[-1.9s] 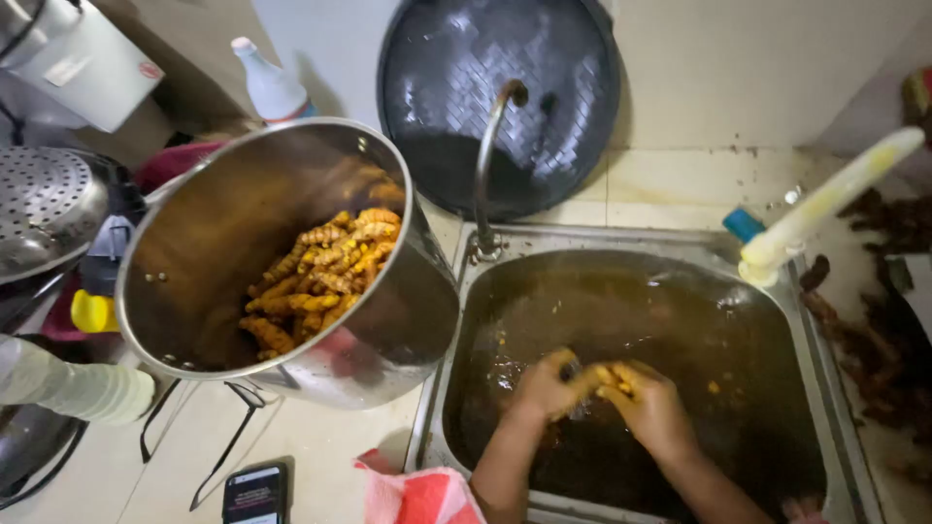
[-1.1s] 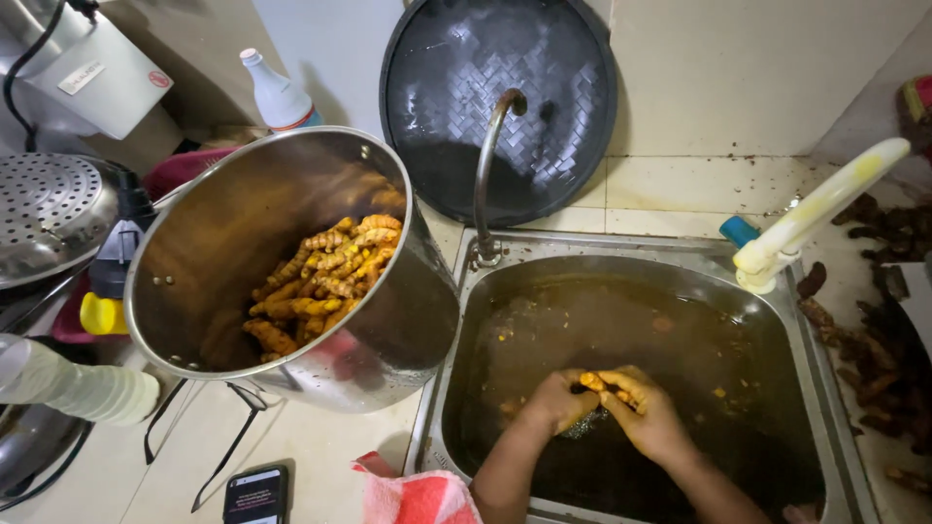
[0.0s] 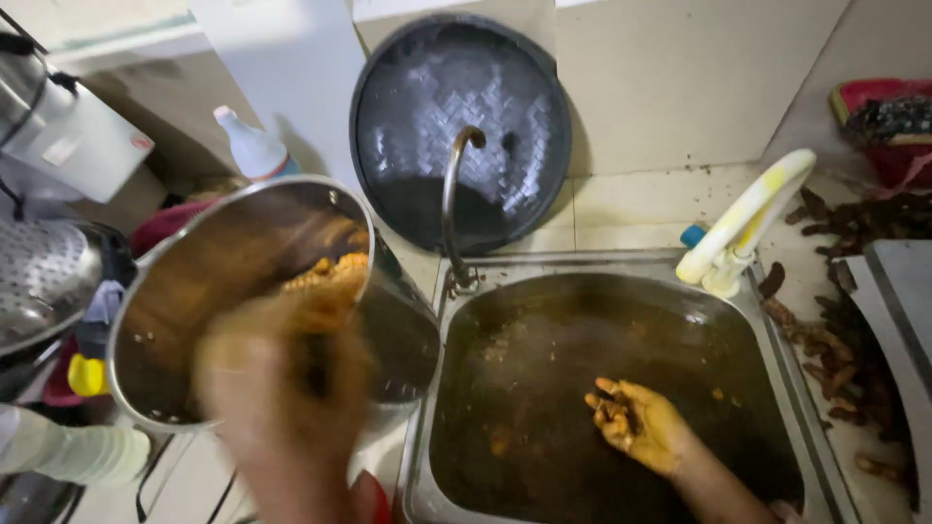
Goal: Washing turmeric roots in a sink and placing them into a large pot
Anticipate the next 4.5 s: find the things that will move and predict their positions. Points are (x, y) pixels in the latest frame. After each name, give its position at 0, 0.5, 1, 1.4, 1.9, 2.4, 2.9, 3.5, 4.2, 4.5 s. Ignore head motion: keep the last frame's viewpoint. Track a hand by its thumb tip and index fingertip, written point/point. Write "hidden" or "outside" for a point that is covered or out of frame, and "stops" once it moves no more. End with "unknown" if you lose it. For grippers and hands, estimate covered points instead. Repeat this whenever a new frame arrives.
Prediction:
steel wool scrubber: (309, 364) (587, 413) (577, 420) (595, 392) (572, 376) (595, 392) (582, 373) (578, 369) (601, 383) (557, 360)
small curved turmeric root: (323, 295) (331, 256) stops
knobbly turmeric root: (616, 416) (605, 403) (613, 396) (617, 415) (604, 429) (607, 420) (610, 412) (608, 408) (623, 412) (604, 418)
left hand: (338, 316)/(318, 294) (613, 422)/(594, 402) (597, 392)/(582, 397) (602, 396)/(591, 381) (583, 371)/(568, 362) (601, 402)/(590, 373) (601, 373)/(596, 370) (578, 344)/(574, 356) (623, 387)/(604, 373) (574, 354)/(561, 352)
right hand: (620, 386)/(601, 385) (611, 393)/(616, 374) (606, 385)/(604, 377) (610, 386)/(611, 401) (598, 400)/(590, 402) unknown

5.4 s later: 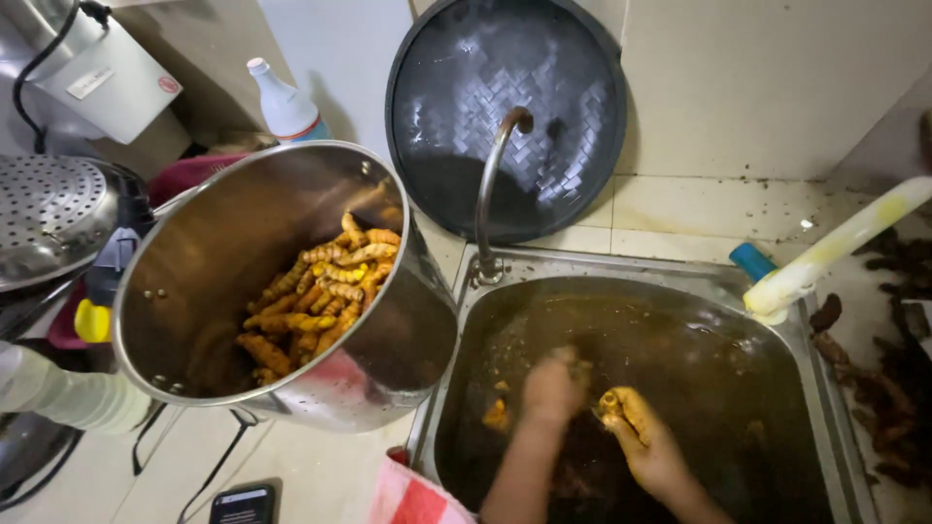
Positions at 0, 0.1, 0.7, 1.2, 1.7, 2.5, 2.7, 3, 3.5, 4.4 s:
steel wool scrubber: (577, 373) (569, 372) (588, 371) (614, 374) (596, 371) (600, 381) (616, 381) (615, 382) (560, 376) (620, 374)
knobbly turmeric root: (616, 410) (617, 415) (610, 412) (633, 407) (623, 406) (626, 414) (638, 418) (637, 406) (638, 410) (639, 432)
left hand: (593, 367)/(578, 368) (586, 363)/(573, 366) (600, 369)/(590, 366) (618, 380)/(608, 373) (609, 373)/(599, 366) (613, 374)/(601, 370) (632, 383)/(616, 374) (626, 376)/(612, 370) (577, 381)/(562, 362) (642, 375)/(628, 369)
right hand: (610, 423)/(610, 399) (610, 415)/(610, 405) (605, 420)/(609, 418) (620, 419)/(613, 407) (617, 415)/(614, 401) (611, 415)/(606, 396) (618, 423)/(615, 413) (617, 411)/(613, 383) (646, 393)/(627, 384) (644, 389)/(633, 404)

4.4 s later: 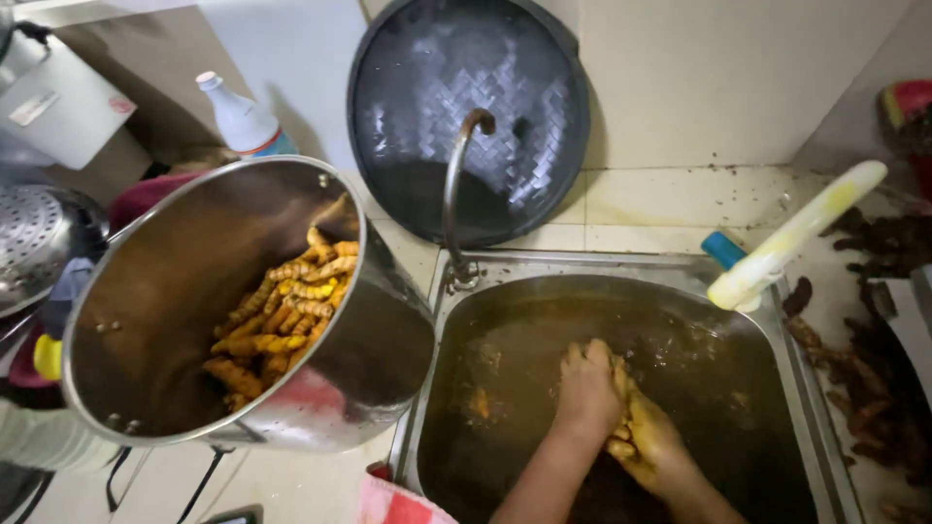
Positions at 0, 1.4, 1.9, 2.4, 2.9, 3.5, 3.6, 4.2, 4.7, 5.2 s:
steel wool scrubber: (600, 370) (530, 366) (609, 377) (646, 408) (600, 360) (612, 395) (627, 392) (612, 366) (544, 359) (637, 381)
knobbly turmeric root: (623, 425) (625, 407) (640, 415) (634, 418) (628, 421) (641, 424) (650, 421) (641, 424) (643, 398) (662, 418)
left hand: (621, 369)/(607, 364) (556, 387)/(525, 357) (632, 376)/(609, 366) (662, 412)/(650, 392) (612, 358)/(602, 347) (630, 396)/(615, 384) (648, 404)/(632, 387) (633, 384)/(621, 365) (563, 373)/(543, 356) (662, 397)/(647, 382)
right hand: (626, 381)/(616, 397) (624, 388)/(605, 366) (633, 393)/(616, 386) (637, 401)/(628, 391) (625, 404)/(618, 398) (641, 376)/(642, 412) (636, 379)/(640, 410) (634, 389)/(630, 389) (657, 364)/(619, 374) (653, 397)/(639, 393)

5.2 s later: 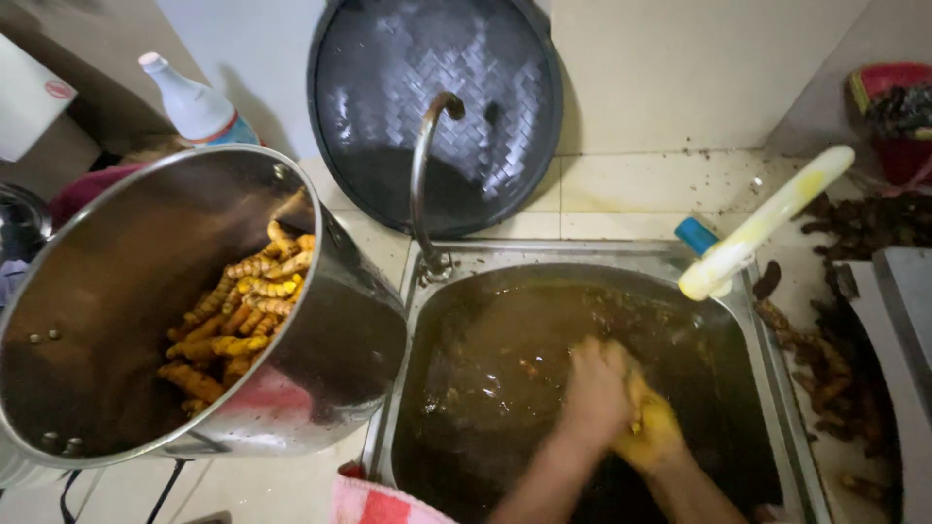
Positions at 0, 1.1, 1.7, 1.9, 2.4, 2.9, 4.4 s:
steel wool scrubber: (612, 370) (574, 382) (562, 430) (509, 371) (525, 355) (527, 353) (410, 390)
knobbly turmeric root: (636, 405) (604, 406) (591, 376) (594, 371) (578, 382) (572, 386) (439, 303)
left hand: (636, 385)/(622, 371) (580, 394)/(601, 366) (581, 386)/(580, 390) (538, 383)/(515, 358) (543, 351)/(533, 345) (554, 357)/(526, 337) (450, 374)/(429, 333)
right hand: (628, 384)/(614, 381) (627, 359)/(596, 404) (586, 378)/(575, 372) (588, 380)/(587, 385) (578, 396)/(580, 376) (570, 401)/(582, 376) (649, 357)/(572, 356)

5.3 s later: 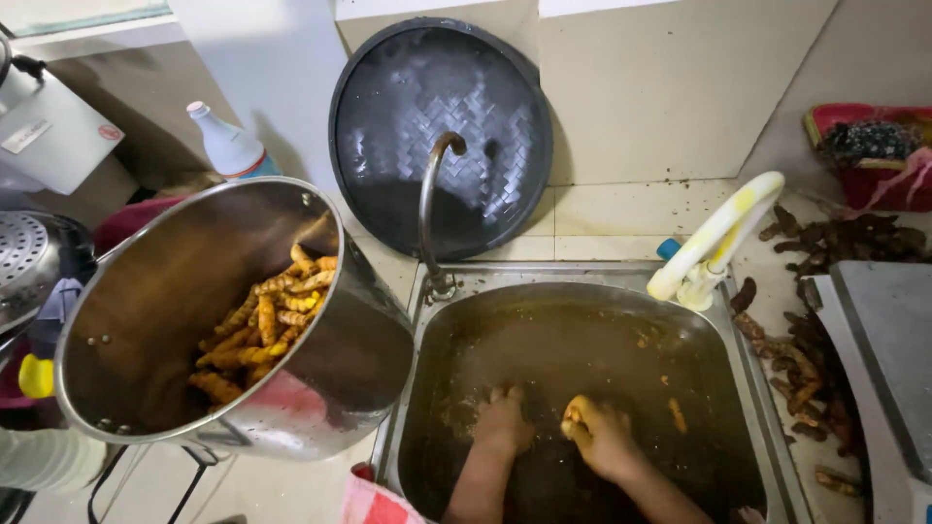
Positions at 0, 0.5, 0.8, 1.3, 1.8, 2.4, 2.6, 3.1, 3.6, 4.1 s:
steel wool scrubber: (510, 405) (512, 407) (580, 398) (602, 416) (566, 415) (573, 433) (582, 449) (556, 419) (533, 378) (526, 395)
slender branched turmeric root: hidden (638, 403) (613, 390) (578, 384) (577, 391) (576, 395) (571, 397) (576, 393) (586, 401) (600, 391)
left hand: (531, 423)/(520, 385) (534, 417)/(519, 389) (598, 400)/(583, 384) (622, 418)/(603, 399) (577, 408)/(579, 391) (585, 426)/(586, 411) (595, 430)/(595, 409) (566, 417)/(564, 396) (554, 368)/(540, 365) (516, 405)/(516, 373)
right hand: (572, 419)/(574, 415) (630, 407)/(631, 394) (621, 390)/(594, 371) (603, 382)/(576, 375) (583, 407)/(566, 376) (590, 412)/(563, 384) (587, 421)/(558, 391) (579, 409)/(571, 404) (583, 411)/(577, 410) (609, 388)/(592, 368)

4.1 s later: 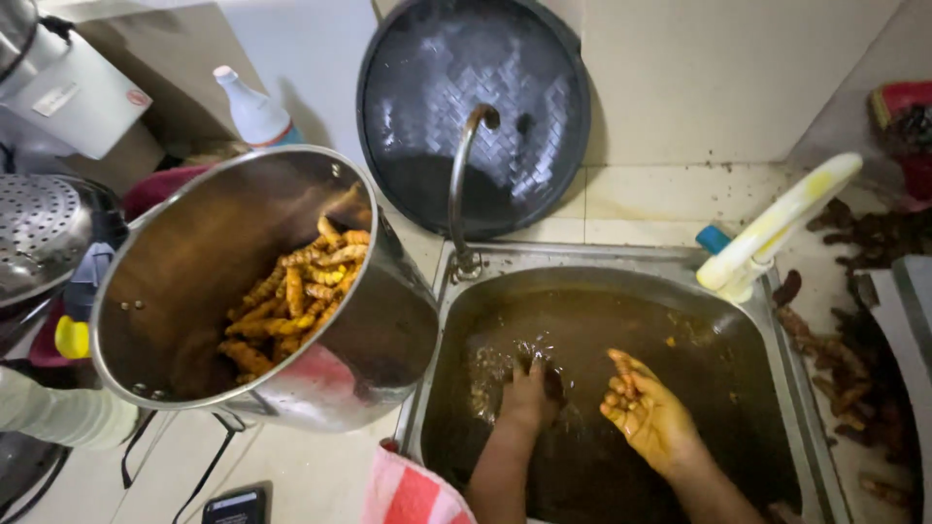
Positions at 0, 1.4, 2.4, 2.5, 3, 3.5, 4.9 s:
steel wool scrubber: (545, 378) (635, 396) (588, 380) (576, 354) (616, 385) (605, 381) (572, 356)
slender branched turmeric root: (623, 378) (618, 365) (619, 401) (627, 398) (634, 392) (630, 389) (633, 396)
left hand: (534, 389)/(535, 357) (649, 392)/(639, 390) (614, 392)/(602, 381) (608, 359)/(596, 349) (628, 396)/(622, 388) (611, 388)/(611, 374) (598, 382)/(592, 365)
right hand: (633, 376)/(616, 355) (650, 375)/(617, 365) (620, 394)/(604, 376) (629, 387)/(618, 370) (645, 387)/(628, 373) (628, 387)/(623, 363) (633, 383)/(639, 364)

